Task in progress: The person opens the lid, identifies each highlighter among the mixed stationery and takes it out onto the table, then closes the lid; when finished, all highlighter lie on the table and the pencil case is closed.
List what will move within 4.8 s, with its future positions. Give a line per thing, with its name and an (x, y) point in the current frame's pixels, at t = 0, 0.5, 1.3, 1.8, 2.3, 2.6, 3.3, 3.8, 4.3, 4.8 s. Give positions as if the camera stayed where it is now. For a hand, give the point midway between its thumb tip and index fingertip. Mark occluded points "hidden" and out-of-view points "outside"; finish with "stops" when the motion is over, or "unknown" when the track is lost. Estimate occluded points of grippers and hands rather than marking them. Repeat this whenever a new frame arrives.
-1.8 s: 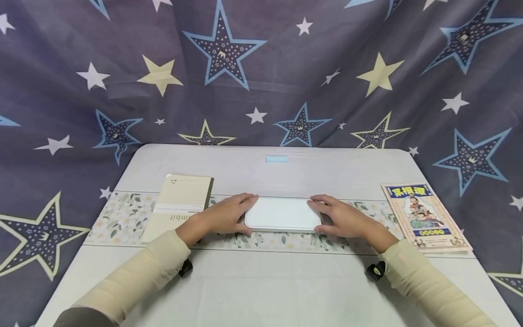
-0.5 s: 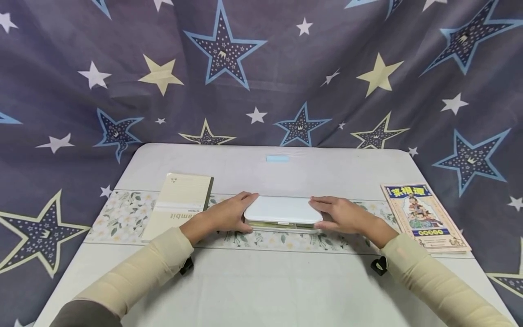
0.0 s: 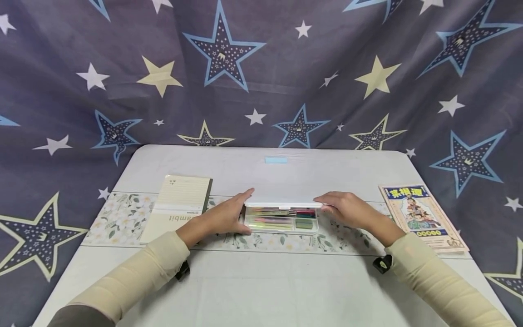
white hinged pencil case: (282, 214) (282, 210) (282, 205) stops
yellow highlighter: hidden (271, 204) (271, 204) (271, 204) (271, 204) (271, 204) (271, 204) (270, 205) (272, 203) (281, 195)
right hand: (312, 204) (313, 190) (311, 178) (309, 178) (308, 178) (294, 188) (277, 202) (277, 204) (280, 202) (291, 196)

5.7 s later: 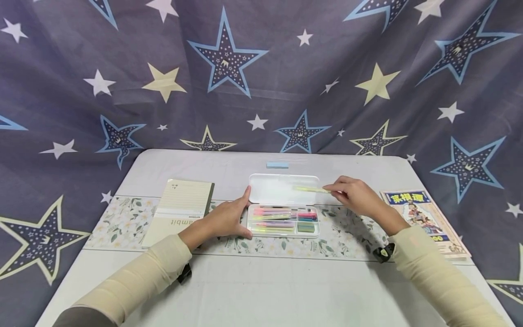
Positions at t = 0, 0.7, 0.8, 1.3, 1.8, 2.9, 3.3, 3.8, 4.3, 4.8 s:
yellow highlighter: (311, 190) (338, 186) (342, 186) (344, 193) (343, 198) stops
right hand: (322, 190) (348, 188) (351, 188) (355, 194) (351, 198) (347, 192) (330, 192) (310, 198) (289, 207) (279, 215)

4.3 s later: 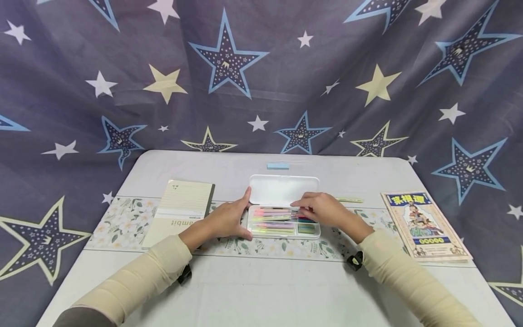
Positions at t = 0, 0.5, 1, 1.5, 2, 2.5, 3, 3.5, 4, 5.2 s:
yellow highlighter: (272, 215) (272, 215) (272, 214) (272, 214) (279, 214) (289, 212) (301, 207) (317, 205) (333, 204) (344, 208)
right hand: (290, 208) (279, 216) (279, 217) (281, 215) (290, 211) (301, 209) (313, 206) (328, 203) (344, 204) (353, 208)

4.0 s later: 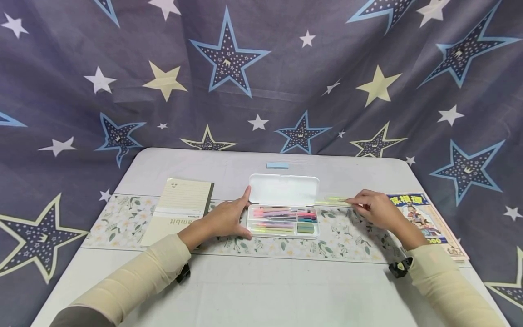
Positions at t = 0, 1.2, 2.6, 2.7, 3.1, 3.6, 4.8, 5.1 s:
yellow highlighter: (333, 203) (343, 208) hidden hidden hidden (345, 207) stops
right hand: (343, 204) (352, 208) (318, 204) (313, 205) (298, 209) (285, 211) stops

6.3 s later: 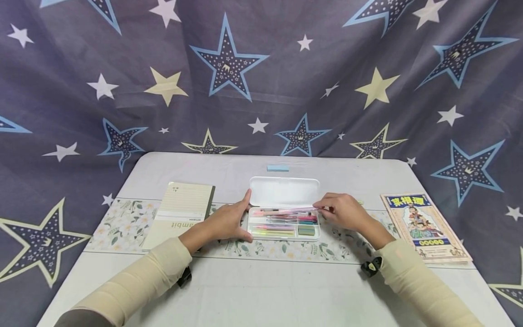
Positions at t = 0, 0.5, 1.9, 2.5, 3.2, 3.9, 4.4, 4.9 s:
purple highlighter: (298, 211) (316, 207) (344, 214) stops
right hand: (310, 208) (326, 206) (354, 214) (355, 216) (355, 210) (334, 203) (314, 203) (296, 205)

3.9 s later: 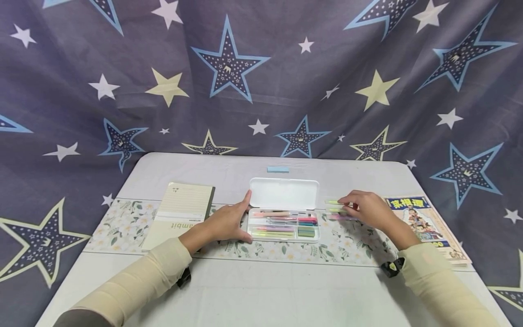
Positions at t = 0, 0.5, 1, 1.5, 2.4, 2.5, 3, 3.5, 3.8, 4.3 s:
peach-orange highlighter: (271, 214) (271, 214) (271, 214) (271, 214) (271, 214) (272, 214) (279, 210) (299, 206) (313, 204) (336, 207)
right hand: (334, 205) (314, 204) (296, 206) (283, 211) (279, 214) (279, 214) (289, 209) (310, 206) (325, 205) (345, 210)

